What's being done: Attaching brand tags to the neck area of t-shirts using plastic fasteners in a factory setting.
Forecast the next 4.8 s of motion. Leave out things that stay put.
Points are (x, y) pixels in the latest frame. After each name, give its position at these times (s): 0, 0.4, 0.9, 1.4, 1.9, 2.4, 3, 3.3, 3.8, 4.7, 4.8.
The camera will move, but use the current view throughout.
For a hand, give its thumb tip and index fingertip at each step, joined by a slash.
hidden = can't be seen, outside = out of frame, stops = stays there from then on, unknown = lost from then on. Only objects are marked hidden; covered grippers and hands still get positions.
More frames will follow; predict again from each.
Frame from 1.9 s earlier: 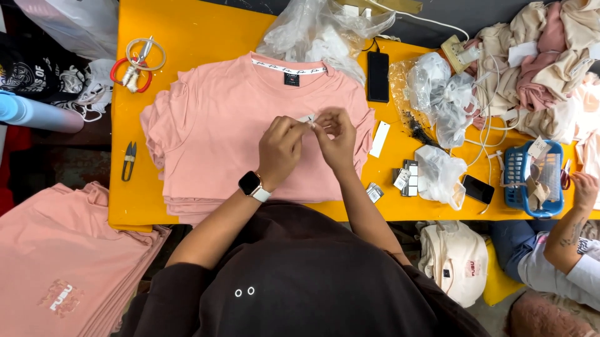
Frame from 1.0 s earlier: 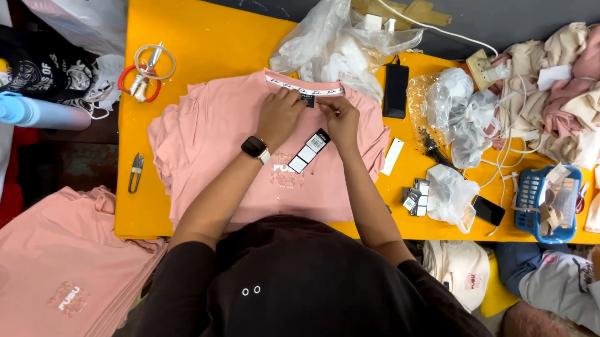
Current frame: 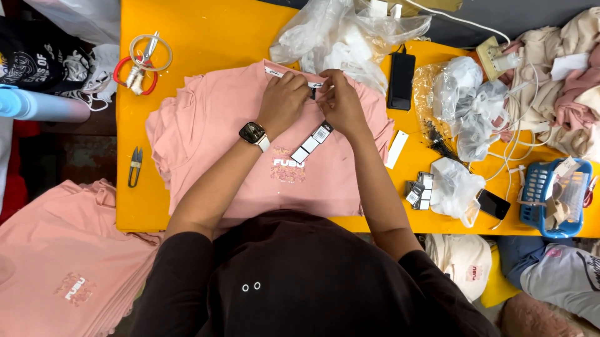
pink FUBU t-shirt: (274, 145) (274, 145) (274, 145) (274, 145) (274, 145) (274, 145) (274, 145) (274, 145) (277, 142) (267, 146) (203, 193)
black and white hang tags: (312, 142) (312, 142) (312, 142) (312, 142) (294, 134) (285, 118) (292, 122) (295, 124) (301, 129) (301, 122) hidden
thin black tag fastener: (320, 89) (323, 97) (319, 92) (321, 97) (307, 94) (290, 92) (290, 92) (292, 95) (306, 102) hidden hidden
left hand: (309, 95)/(307, 97) (333, 153)/(338, 153) (340, 139)/(341, 141) (344, 144)/(344, 147) (317, 113)/(317, 106) (287, 95)/(287, 89) (285, 93)/(291, 91) (288, 97)/(292, 97) (229, 116)/(231, 115) unknown
right hand: (322, 106)/(322, 77) (322, 110)/(324, 91) (309, 96)/(308, 77) (325, 97)/(320, 83) (293, 77)/(292, 68) (292, 88)/(289, 85) (298, 88)/(293, 91) (297, 91)/(293, 96) (338, 122)/(352, 105) (471, 192)/(483, 177) (382, 220)/(385, 211)

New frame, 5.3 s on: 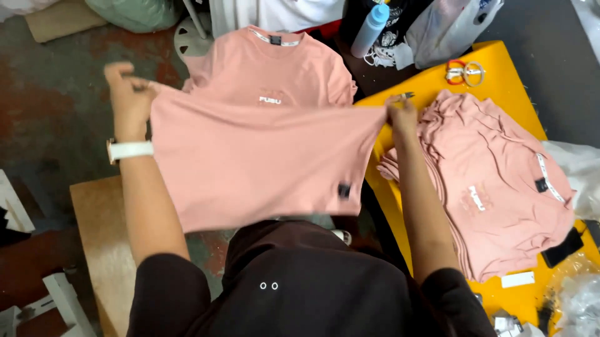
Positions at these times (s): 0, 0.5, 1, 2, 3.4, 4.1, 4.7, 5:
pink FUBU t-shirt: (262, 154) (273, 34) (249, 79) stops
black and white hang tags: hidden hidden hidden (472, 306) (532, 287) (517, 301) (529, 274) (499, 241)
thin black tag fastener: hidden hidden hidden hidden (530, 319) outside (537, 286) (542, 226)
left hand: (153, 90)/(130, 68) (146, 41)/(147, 33) (288, 189)/(288, 187) (472, 305)/(469, 299) (536, 279)/(535, 274) (525, 296)/(526, 293) (536, 268)/(538, 264) (506, 242)/(511, 240)
right hand: (391, 102)/(397, 104) (375, 95)/(371, 85) (361, 263)/(357, 264) (499, 328)/(498, 328) (530, 320)/(535, 322) outside (544, 295)/(539, 289) (549, 230)/(548, 222)

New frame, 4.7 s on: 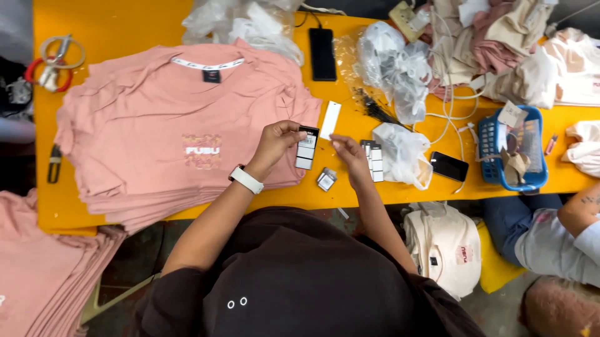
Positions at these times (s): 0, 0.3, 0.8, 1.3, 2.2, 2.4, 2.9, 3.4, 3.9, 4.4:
black and white hang tags: (307, 148) (256, 163) (182, 145) (160, 138) (206, 118) (195, 119) (206, 108) stops
thin black tag fastener: (327, 139) (254, 119) (212, 121) (187, 122) (233, 102) (228, 81) (222, 79) (218, 70) (219, 77) (223, 79)
left hand: (307, 135)/(304, 130) (265, 153)/(267, 146) (197, 131)/(194, 123) (181, 127)/(178, 120) (214, 121)/(216, 111) (206, 110)/(200, 101) (205, 74)/(206, 79) (206, 73)/(208, 78) (250, 129)/(254, 127) (260, 120)/(259, 122)
right hand: (335, 142)/(332, 138) (258, 118)/(254, 108) (212, 118)/(211, 115) (191, 126)/(187, 127) (228, 91)/(229, 92) (229, 73)/(227, 70) (223, 80)/(221, 64) (222, 83)/(215, 55) (222, 86)/(219, 68) (231, 81)/(219, 67)

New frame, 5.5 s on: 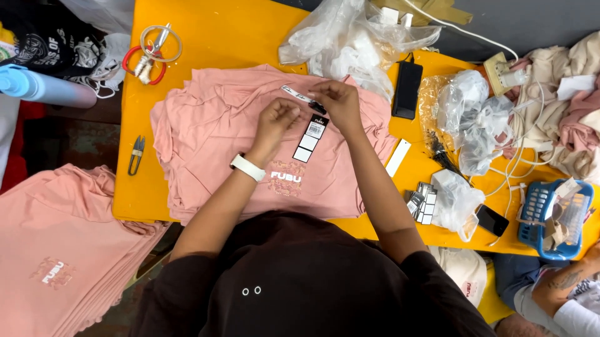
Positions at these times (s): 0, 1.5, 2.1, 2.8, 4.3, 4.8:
pink FUBU t-shirt: (272, 145) (272, 145) (272, 145) (281, 131) (25, 226) (57, 230)
thin black tag fastener: (309, 105) (301, 114) (312, 124) (310, 124) hidden hidden
left hand: (299, 110)/(300, 105) (302, 115)/(300, 107) (288, 133)/(287, 128) (181, 179)/(180, 185) outside (194, 289)/(196, 282)
right hand: (307, 94)/(309, 87) (306, 109)/(307, 110) (325, 123)/(326, 110) (400, 187)/(397, 188) (105, 248)/(96, 247) (298, 259)/(298, 254)

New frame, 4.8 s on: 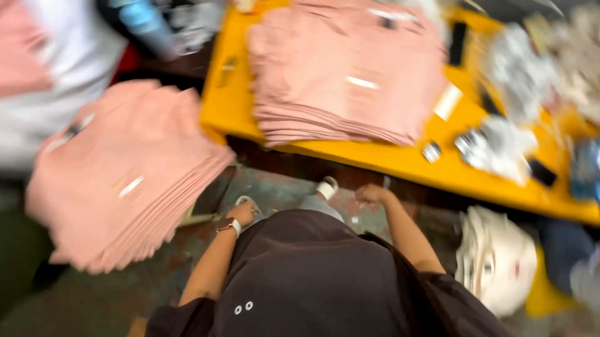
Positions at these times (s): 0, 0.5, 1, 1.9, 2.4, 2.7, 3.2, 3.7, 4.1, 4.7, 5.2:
black and white hang tags: hidden (434, 158) (431, 161) (461, 132) (437, 122) (444, 125) (433, 137) (439, 123) (444, 105) (440, 93) (401, 71)
thin black tag fastener: hidden hidden hidden hidden (502, 121) (503, 120) (499, 111) (511, 104) (588, 89) (468, 77) (409, 66)
left hand: (256, 214)/(257, 211) (403, 181)/(400, 177) (444, 160)/(438, 153) (490, 114)/(486, 113) (461, 107)/(460, 104) (469, 109)/(467, 106) (455, 123)/(454, 118) (464, 115)/(465, 105) (459, 93)/(459, 82) (453, 79)/(448, 73) (407, 72)/(405, 68)
right hand: (356, 198)/(354, 197) (437, 159)/(445, 162) (458, 160)/(457, 159) (486, 132)/(487, 130) (506, 119)/(507, 119) (504, 120)/(508, 118) (503, 107)/(506, 108) (520, 98)/(522, 97) (586, 87)/(587, 88) (467, 77)/(470, 76) (409, 67)/(412, 61)

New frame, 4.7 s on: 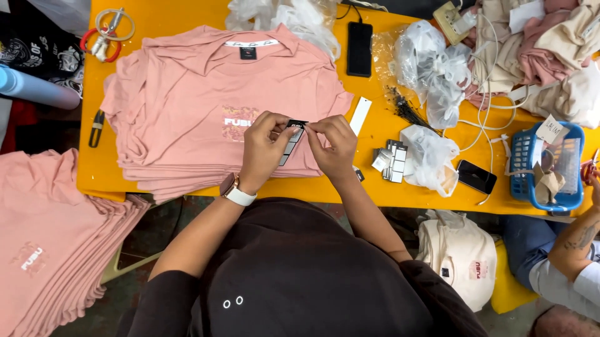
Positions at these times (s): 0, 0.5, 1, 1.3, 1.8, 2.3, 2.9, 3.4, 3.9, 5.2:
black and white hang tags: (291, 142) (247, 120) (212, 103) (250, 92) (250, 93) (250, 93) (250, 93) (250, 93) hidden (224, 70)
thin black tag fastener: (307, 126) (253, 116) (262, 106) (267, 63) (258, 57) (257, 46) (257, 52) (247, 54) (245, 50) (222, 40)
left hand: (296, 127)/(290, 122) (247, 125)/(246, 121) (246, 109)/(248, 109) (240, 84)/(236, 72) (244, 57)/(243, 59) (245, 56)/(245, 57) (295, 102)/(296, 107) (283, 91)/(289, 91) (266, 80)/(269, 77) (224, 51)/(226, 49)
right hand: (306, 126)/(306, 126) (254, 116)/(254, 111) (260, 99)/(257, 94) (266, 50)/(268, 47) (261, 57)/(255, 45) (258, 59)/(253, 30) (249, 59)/(247, 37) (231, 39)/(231, 34) (229, 36)/(228, 29) (224, 31)/(216, 30)

